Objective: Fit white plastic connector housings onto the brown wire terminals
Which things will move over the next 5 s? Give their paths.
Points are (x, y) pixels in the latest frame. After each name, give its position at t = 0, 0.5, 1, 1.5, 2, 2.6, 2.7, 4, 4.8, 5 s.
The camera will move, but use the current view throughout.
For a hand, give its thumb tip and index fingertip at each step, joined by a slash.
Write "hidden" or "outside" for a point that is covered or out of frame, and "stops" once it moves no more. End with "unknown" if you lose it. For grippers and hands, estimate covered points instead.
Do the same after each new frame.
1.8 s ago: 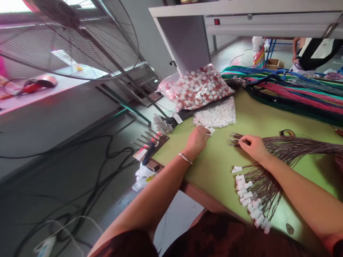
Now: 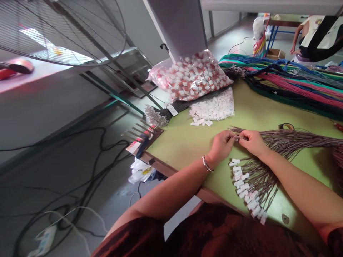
white connector housing: (237, 138) (237, 139) (237, 139) (229, 156) stops
white connector housing: hidden hidden (209, 123) (209, 124) (215, 124) (232, 135) (232, 135) (235, 135) (238, 139) (238, 139)
left hand: (235, 138)/(236, 139) (234, 139)/(235, 140) (233, 141)/(235, 142) (206, 124)/(210, 124) (217, 127)/(217, 127) (233, 131)/(232, 136) (233, 131)/(232, 136) (239, 141)/(238, 131) (240, 138)/(238, 139) (238, 138)/(237, 140)
right hand: (239, 140)/(241, 143) (239, 141)/(242, 144) (239, 140)/(242, 144) (239, 137)/(238, 137) (242, 135)/(242, 137) (241, 137)/(242, 140) (242, 136)/(242, 140) (242, 136)/(244, 140) (240, 140)/(242, 142) (240, 141)/(242, 143)

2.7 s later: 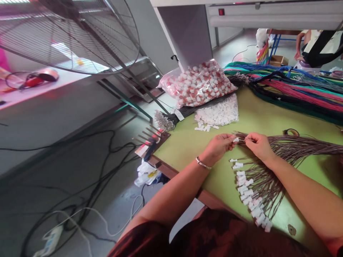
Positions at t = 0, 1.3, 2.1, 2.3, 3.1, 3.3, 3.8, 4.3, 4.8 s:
white connector housing: (236, 140) (239, 140) (242, 144) (242, 144) (234, 154) stops
white connector housing: hidden hidden hidden hidden (213, 132) (215, 133) (238, 139) (237, 140) (240, 142)
left hand: (237, 136)/(236, 141) (243, 147)/(242, 136) (244, 143)/(241, 144) (242, 144)/(241, 145) (214, 132)/(216, 131) (213, 134)/(216, 134) (239, 134)/(237, 140) (237, 135)/(236, 141) (241, 144)/(242, 145)

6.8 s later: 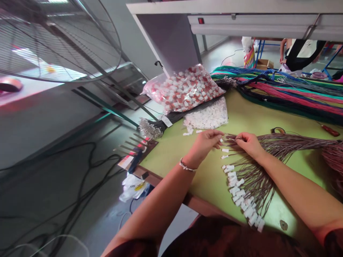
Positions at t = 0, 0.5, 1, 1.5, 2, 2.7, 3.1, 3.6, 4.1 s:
white connector housing: (221, 140) (231, 145) (225, 140) (226, 141) (227, 142) (227, 143) (230, 143) (232, 144) (238, 169)
left hand: (223, 137)/(224, 136) (232, 143)/(231, 144) (228, 142)/(227, 137) (227, 141)/(226, 140) (230, 144)/(231, 141) (230, 145)/(230, 141) (233, 144)/(233, 143) (235, 145)/(232, 145) (240, 171)/(241, 171)

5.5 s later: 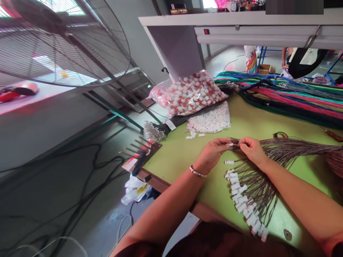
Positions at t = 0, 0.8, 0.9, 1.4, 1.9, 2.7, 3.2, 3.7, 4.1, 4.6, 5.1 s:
white connector housing: (231, 145) (234, 146) (235, 146) (234, 146) (235, 148) (228, 160) (228, 160) (228, 160) (228, 160) hidden hidden
white connector housing: (202, 135) (202, 135) (202, 135) (202, 135) (202, 135) (203, 135) (227, 143) (231, 145) (234, 148) (234, 151) (234, 148)
left hand: (232, 147)/(231, 143) (235, 148)/(236, 140) (236, 148)/(234, 142) (235, 145)/(231, 145) (236, 148)/(235, 148) (204, 137)/(206, 135) (225, 141)/(223, 139) (230, 145)/(231, 143) (236, 148)/(234, 148) (236, 151)/(235, 151) (236, 147)/(233, 146)
right hand: (240, 145)/(239, 148) (238, 145)/(240, 148) (239, 145)/(240, 148) (240, 147)/(239, 150) (238, 148)/(239, 151) (237, 147)/(236, 149) (238, 148)/(237, 151) (239, 148)/(238, 151) (238, 150)/(237, 153) (238, 152)/(238, 155) (239, 150)/(238, 153)

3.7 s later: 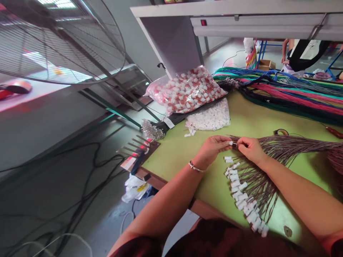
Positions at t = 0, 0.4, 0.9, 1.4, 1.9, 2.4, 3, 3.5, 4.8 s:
white connector housing: (230, 143) (234, 146) (234, 149) (234, 147) (236, 147) (237, 146) (237, 145) (236, 146) (233, 145)
left hand: (230, 143)/(231, 141) (236, 146)/(234, 146) (236, 149)/(235, 149) (236, 145)/(233, 144) (236, 146)/(236, 146) (235, 146)/(235, 146) (238, 144)/(236, 140) (238, 147)/(235, 145) (238, 147)/(235, 142)

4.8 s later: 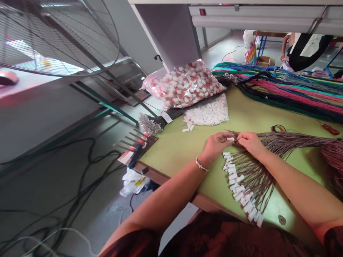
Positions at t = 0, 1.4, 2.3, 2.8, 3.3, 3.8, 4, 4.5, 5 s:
white connector housing: hidden hidden hidden hidden (188, 129) (220, 134) (227, 137) (227, 138) (231, 139)
left hand: (235, 141)/(233, 137) (236, 141)/(235, 140) (228, 151)/(228, 154) (229, 144)/(228, 144) (188, 131)/(191, 130) (223, 133)/(222, 132) (229, 137)/(230, 136) (227, 139)/(226, 136) (232, 140)/(229, 138)
right hand: (240, 141)/(239, 145) (238, 142)/(239, 145) (231, 144)/(233, 140) (230, 145)/(232, 144) (234, 139)/(231, 135) (237, 136)/(238, 140) (237, 137)/(239, 141) (237, 139)/(239, 142) (237, 137)/(237, 139)

